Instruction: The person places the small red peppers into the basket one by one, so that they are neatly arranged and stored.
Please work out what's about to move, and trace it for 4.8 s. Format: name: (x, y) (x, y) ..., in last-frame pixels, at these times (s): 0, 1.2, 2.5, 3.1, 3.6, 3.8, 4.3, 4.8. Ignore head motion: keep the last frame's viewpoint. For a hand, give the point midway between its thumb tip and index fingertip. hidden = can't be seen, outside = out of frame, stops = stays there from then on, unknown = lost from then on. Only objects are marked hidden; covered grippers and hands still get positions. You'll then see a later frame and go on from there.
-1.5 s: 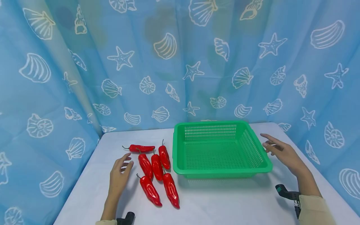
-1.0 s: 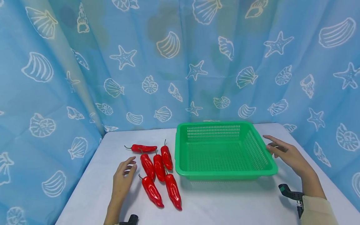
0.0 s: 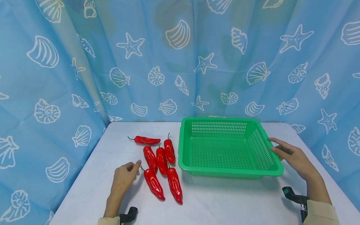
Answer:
small red pepper: (154, 184) (154, 187) (158, 169) (174, 156) (193, 143) (200, 139) (210, 138) (218, 139)
left hand: (145, 165) (153, 174) (157, 156) (172, 144) (188, 131) (195, 127) (204, 125) (213, 126)

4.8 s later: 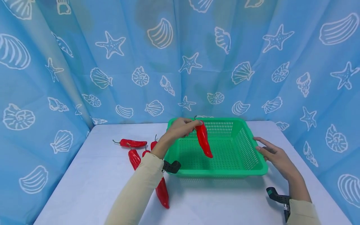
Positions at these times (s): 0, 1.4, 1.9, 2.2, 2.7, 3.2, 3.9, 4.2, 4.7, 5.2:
small red pepper: (204, 140) (221, 147) (228, 151) (230, 152) (232, 154) (234, 157) stops
left hand: (198, 127) (221, 134) (226, 137) (227, 137) (228, 140) (231, 142) (232, 144) (228, 144) (227, 138) (218, 133)

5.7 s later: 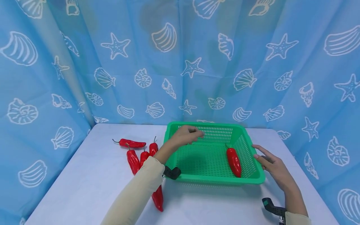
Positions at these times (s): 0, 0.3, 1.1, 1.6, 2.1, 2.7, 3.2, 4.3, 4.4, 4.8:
small red pepper: (158, 196) (158, 196) (158, 196) (158, 196) (158, 196) (158, 196) (154, 192) (150, 188) (150, 186) (152, 179)
left hand: (206, 134) (195, 134) (172, 137) (159, 148) (154, 162) (153, 172) (158, 177) (154, 172) (154, 169) (157, 162)

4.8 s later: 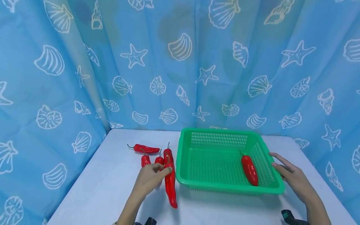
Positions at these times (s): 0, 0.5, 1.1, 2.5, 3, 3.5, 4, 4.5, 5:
small red pepper: (170, 184) (182, 172) (201, 160) (223, 155) (228, 156) (235, 159) (239, 161) (239, 162) (237, 164)
left hand: (172, 167) (182, 156) (200, 145) (219, 143) (224, 144) (230, 146) (235, 147) (236, 148) (234, 150)

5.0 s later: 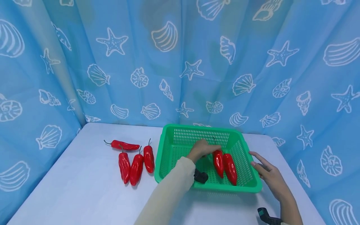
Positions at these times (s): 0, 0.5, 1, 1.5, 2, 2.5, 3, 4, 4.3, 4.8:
left hand: (217, 148) (218, 152) (218, 154) (215, 154) (215, 147) (208, 140) (192, 134) (159, 137) (150, 142) (137, 148)

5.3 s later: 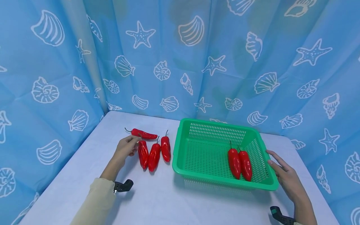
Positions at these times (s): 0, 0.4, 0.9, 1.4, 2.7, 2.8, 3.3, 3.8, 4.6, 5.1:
small red pepper: (143, 154) (143, 154) (143, 155) (142, 157) (163, 146) (166, 145) (181, 142) (194, 142) (212, 145) (219, 147)
left hand: (145, 139) (140, 142) (144, 146) (143, 147) (164, 133) (167, 132) (182, 130) (194, 132) (209, 134) (215, 137)

